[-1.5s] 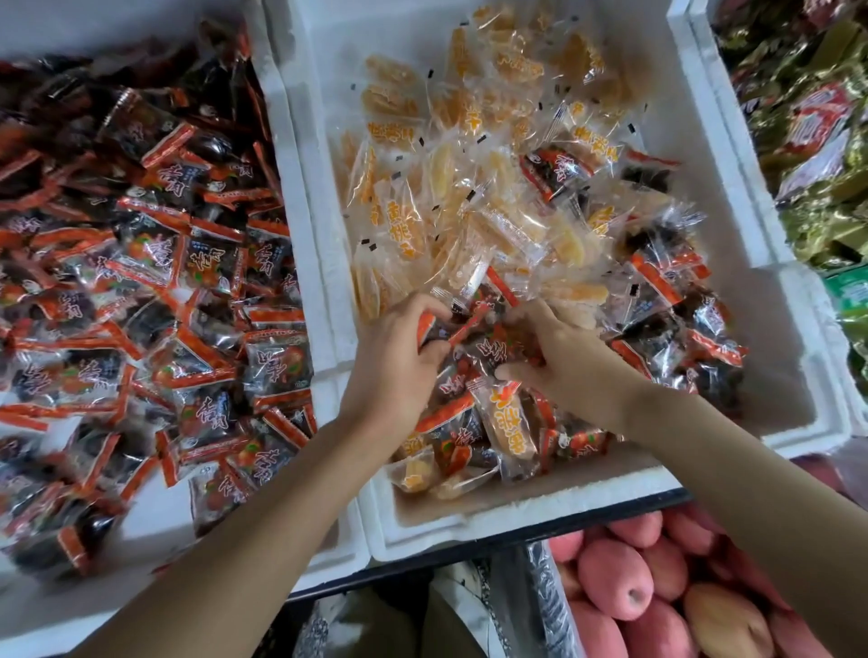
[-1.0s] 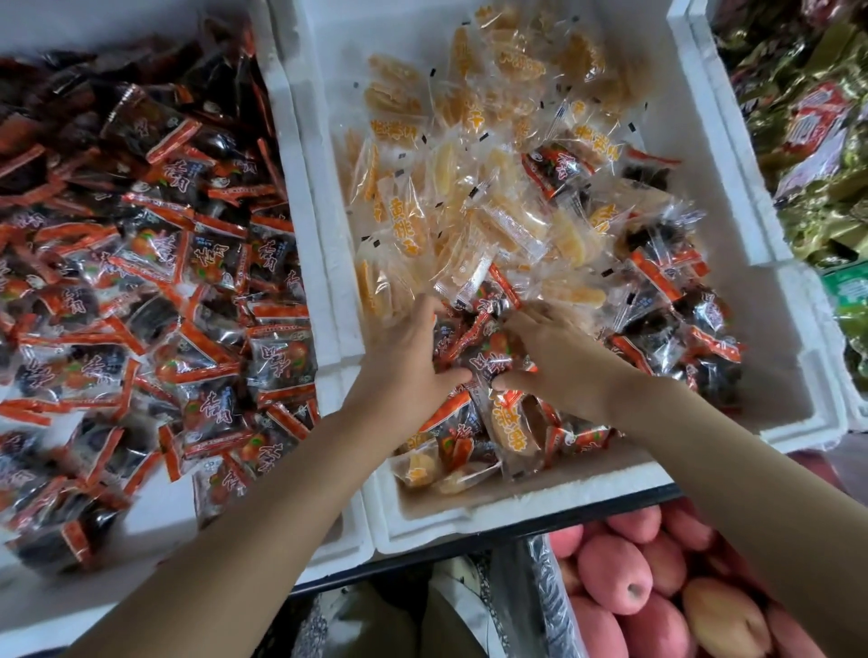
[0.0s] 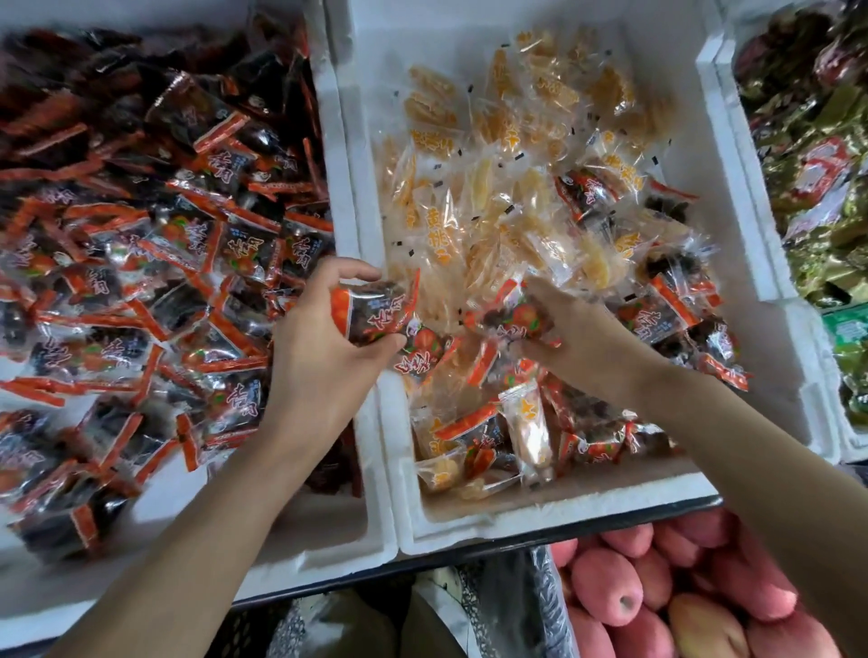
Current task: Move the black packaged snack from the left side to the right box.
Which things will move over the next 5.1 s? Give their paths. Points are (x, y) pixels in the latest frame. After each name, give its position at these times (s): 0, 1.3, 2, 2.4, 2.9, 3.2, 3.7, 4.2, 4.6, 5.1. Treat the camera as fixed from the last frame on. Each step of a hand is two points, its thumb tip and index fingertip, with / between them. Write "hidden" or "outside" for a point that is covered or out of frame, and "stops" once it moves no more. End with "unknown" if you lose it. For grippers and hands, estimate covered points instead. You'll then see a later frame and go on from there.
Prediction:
black snack packet with orange edges: (477, 431) (477, 431) (494, 396) (490, 418) (486, 410) (494, 382) (165, 391) (134, 366) hidden hidden
black snack packet with orange edges: hidden hidden (615, 424) (601, 418) (589, 448) (600, 429) (239, 330) (174, 327) (221, 306) hidden
left hand: (406, 339)/(383, 275) (410, 392)/(415, 379) (508, 400)/(512, 372) (507, 441)/(519, 390) (510, 417)/(503, 387) (510, 399)/(501, 367) (180, 396)/(155, 366) (131, 395)/(95, 350) (254, 391)/(261, 370) (505, 394)/(508, 356)
right hand: (505, 334)/(506, 295) (522, 394)/(505, 369) (595, 456)/(598, 396) (595, 433)/(590, 399) (577, 462)/(563, 396) (578, 442)/(587, 400) (217, 360)/(254, 310) (189, 345)/(183, 306) (365, 384)/(364, 368) (562, 376)/(567, 317)

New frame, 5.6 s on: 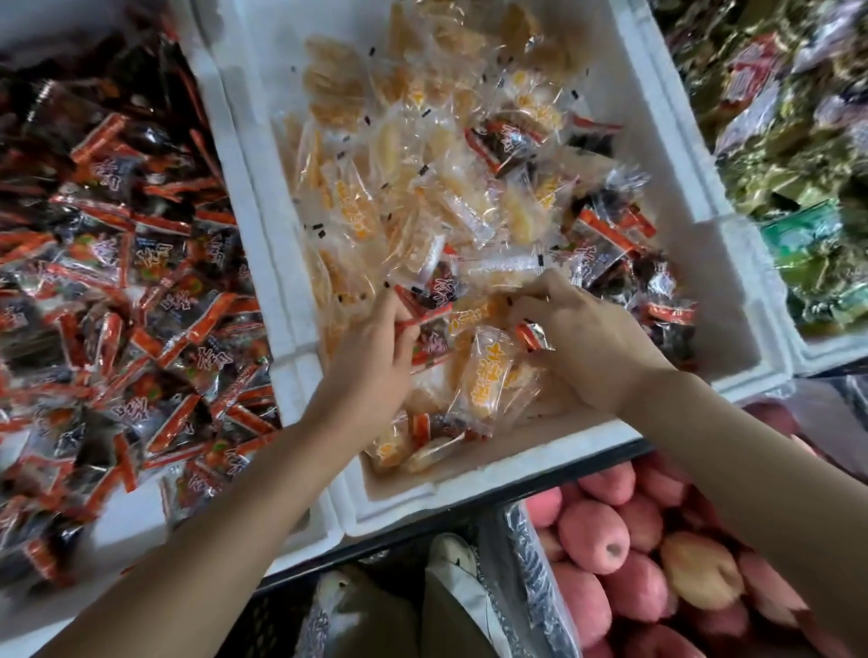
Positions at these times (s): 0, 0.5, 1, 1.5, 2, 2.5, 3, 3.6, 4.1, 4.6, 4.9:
black snack packet with orange edges: (427, 339) (448, 308) hidden hidden hidden hidden hidden hidden hidden hidden hidden
black snack packet with orange edges: (532, 332) (484, 345) (487, 328) (536, 300) (542, 291) (542, 297) (534, 301) (279, 318) (99, 327) stops
black snack packet with orange edges: (662, 289) (662, 289) (662, 289) (650, 295) (658, 297) (682, 330) (623, 292) (442, 333) (166, 295) (177, 292) (177, 292)
left hand: (413, 321)/(411, 325) (448, 311)/(446, 308) (523, 354)/(504, 304) (567, 315)/(542, 278) (572, 301)/(535, 257) (574, 306)/(537, 262) (567, 313)/(529, 268) (310, 335)/(286, 297) (117, 342)/(79, 309) (240, 369)/(241, 331) (433, 332)/(435, 291)
right hand: (525, 346)/(507, 314) (486, 297)/(514, 333) (561, 310)/(584, 288) (642, 308)/(653, 264) (625, 315)/(660, 266) (667, 335)/(669, 297) (600, 309)/(621, 283) (399, 337)/(422, 305) (170, 307)/(163, 248) (367, 342)/(353, 312) (544, 339)/(530, 290)

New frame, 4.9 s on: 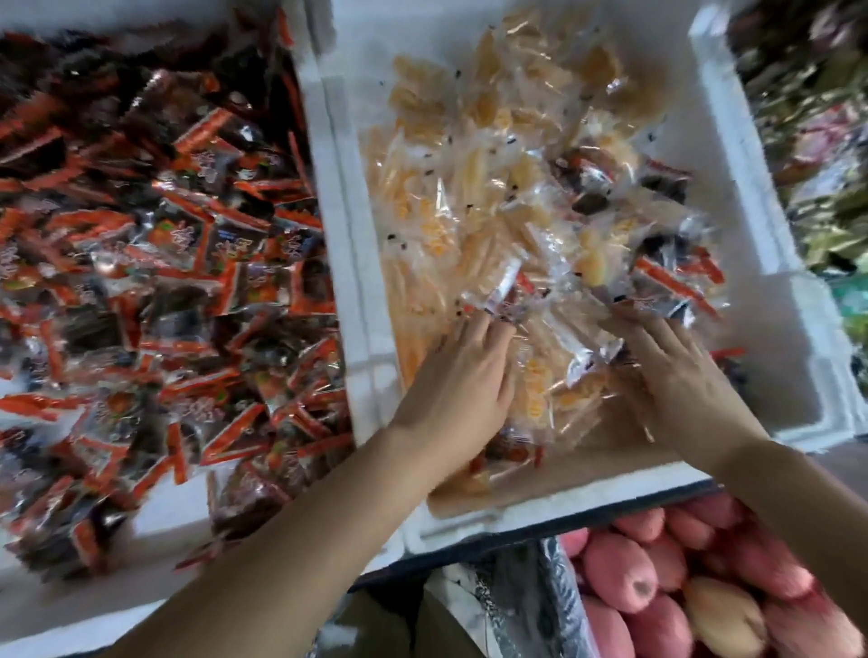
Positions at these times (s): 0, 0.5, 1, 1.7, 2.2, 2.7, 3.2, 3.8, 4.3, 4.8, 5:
black snack packet with orange edges: hidden (524, 301) (583, 264) (628, 306) (617, 284) hidden hidden hidden hidden hidden hidden
black snack packet with orange edges: (665, 292) (661, 284) (733, 309) (649, 331) (640, 303) (667, 316) (595, 303) (257, 341) hidden hidden hidden
black snack packet with orange edges: hidden hidden hidden (701, 322) (746, 339) (653, 350) (589, 336) (284, 365) (132, 357) hidden hidden
black snack packet with orange edges: hidden hidden hidden (765, 367) (765, 367) (711, 350) (670, 337) (361, 322) (147, 279) hidden hidden
left hand: (511, 356)/(514, 315) (514, 316)/(515, 260) (577, 266)/(575, 245) (653, 349)/(634, 312) (652, 310)/(624, 292) (676, 370)/(665, 321) (607, 357)/(598, 306) (313, 376)/(272, 336) (144, 360)/(101, 339) (133, 350)/(122, 310) (322, 401)/(344, 377)
right hand: (611, 374)/(601, 324) (635, 307)/(659, 264) (701, 316)/(724, 295) (680, 346)/(721, 297) (737, 333)/(762, 334) (680, 348)/(684, 328) (625, 355)/(649, 309) (366, 330)/(367, 295) (178, 286)/(195, 247) (249, 331)/(240, 311) (443, 343)/(440, 335)

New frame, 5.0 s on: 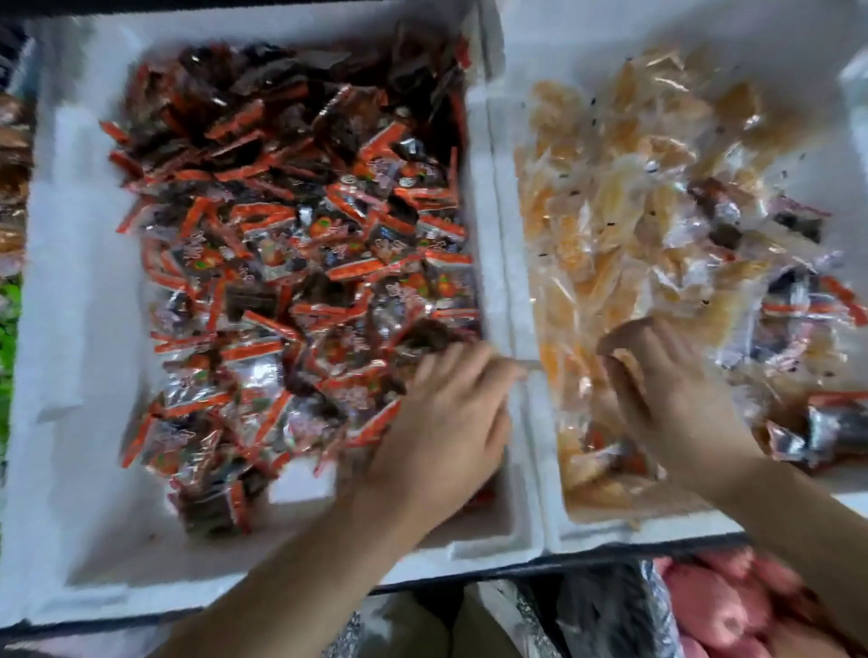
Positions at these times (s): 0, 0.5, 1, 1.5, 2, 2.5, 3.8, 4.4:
black snack packet with orange edges: hidden hidden (622, 446) (761, 383) (754, 373) (751, 376) (268, 295) hidden
black snack packet with orange edges: hidden (799, 441) (838, 452) (857, 436) (816, 426) (811, 425) (282, 304) hidden
black snack packet with orange edges: (837, 427) (837, 427) (837, 427) (837, 427) (834, 423) (837, 443) (374, 252) (379, 290)
left hand: (498, 397)/(512, 377) (679, 447)/(653, 406) (645, 439)/(645, 426) (808, 400)/(828, 391) (827, 430)/(798, 392) (820, 428)/(785, 389) (305, 309)/(261, 282) (329, 335)/(321, 302)
right hand: (610, 356)/(601, 348) (769, 465)/(760, 399) (791, 460)/(799, 457) outside (865, 433)/(866, 379) outside/(841, 390) (377, 275)/(387, 224) (417, 338)/(407, 316)

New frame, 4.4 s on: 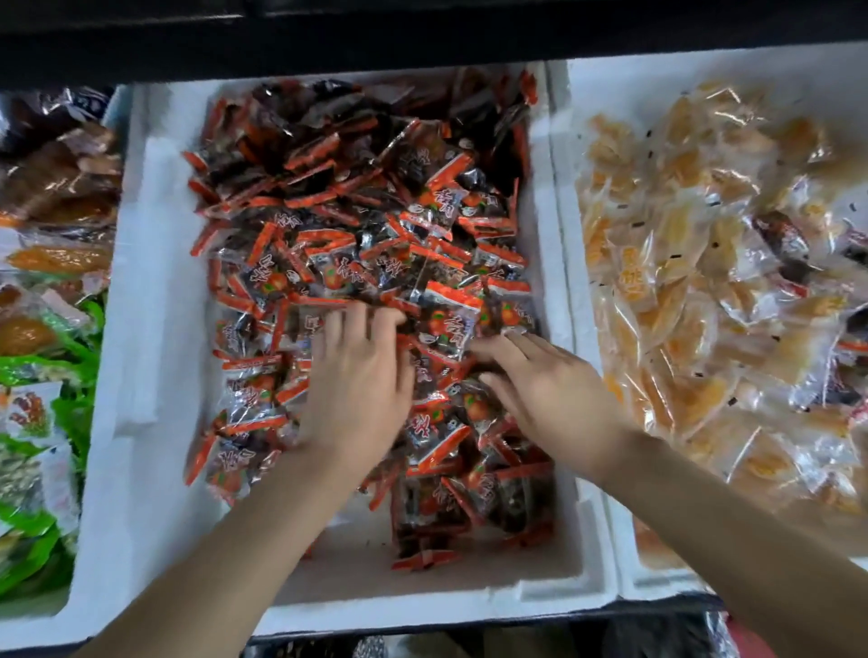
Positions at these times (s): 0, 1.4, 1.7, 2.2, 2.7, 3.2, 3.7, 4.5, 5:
black snack packet with orange edges: hidden outside outside outside outside (775, 328) (792, 327) (720, 308) (745, 296)
black snack packet with orange edges: outside outside outside outside outside (826, 366) (847, 362) (763, 333) (789, 318)
black snack packet with orange edges: outside outside outside outside outside (820, 405) outside (778, 332) (808, 316)
black snack packet with orange edges: outside outside outside outside outside outside outside outside (856, 280)
left hand: (395, 361)/(388, 328) outside outside outside outside (823, 353)/(788, 326) (845, 356)/(826, 329) (785, 351)/(744, 299) (823, 331)/(761, 282)
right hand: (486, 367)/(474, 344) outside outside outside outside (817, 402)/(822, 374) outside (854, 273)/outside (828, 292)/(842, 262)

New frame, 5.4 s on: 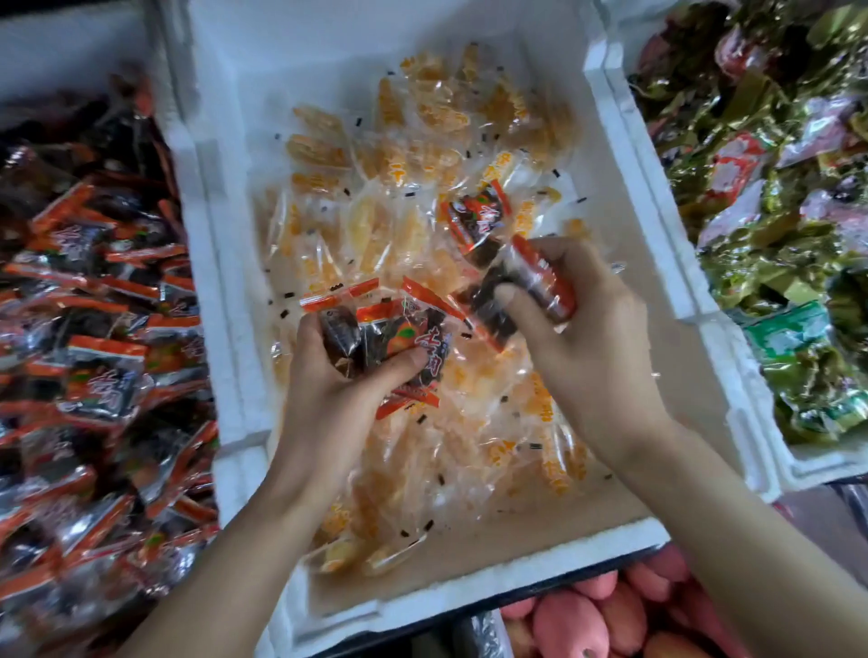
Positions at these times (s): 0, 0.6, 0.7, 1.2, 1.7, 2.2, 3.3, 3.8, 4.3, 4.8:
black snack packet with orange edges: (339, 326) outside outside hidden hidden hidden hidden hidden hidden hidden
black snack packet with orange edges: (384, 342) outside outside hidden hidden hidden hidden hidden hidden hidden
black snack packet with orange edges: (426, 336) outside hidden hidden hidden hidden hidden hidden hidden hidden
black snack packet with orange edges: (499, 301) outside outside hidden hidden hidden hidden hidden hidden hidden
black snack packet with orange edges: (477, 217) (477, 217) (477, 217) (477, 217) (477, 217) (487, 212) (402, 320) (144, 419) outside outside
black snack packet with orange edges: (484, 255) (484, 255) (484, 255) (484, 255) (484, 255) (485, 260) (450, 348) (235, 422) (88, 327) (97, 331)
left hand: (429, 355)/(374, 302) outside outside outside (369, 345)/(376, 319) (479, 225)/(470, 179) (447, 343)/(424, 311) (145, 409)/(155, 386) outside (85, 514)/(67, 444)
right hand: (500, 280)/(516, 251) outside/(11, 395) outside (47, 484)/(52, 456) (514, 290)/(516, 251) (496, 269)/(493, 225) (450, 387)/(453, 417) (187, 434)/(225, 394) (69, 387)/(33, 306) (133, 472)/(84, 408)

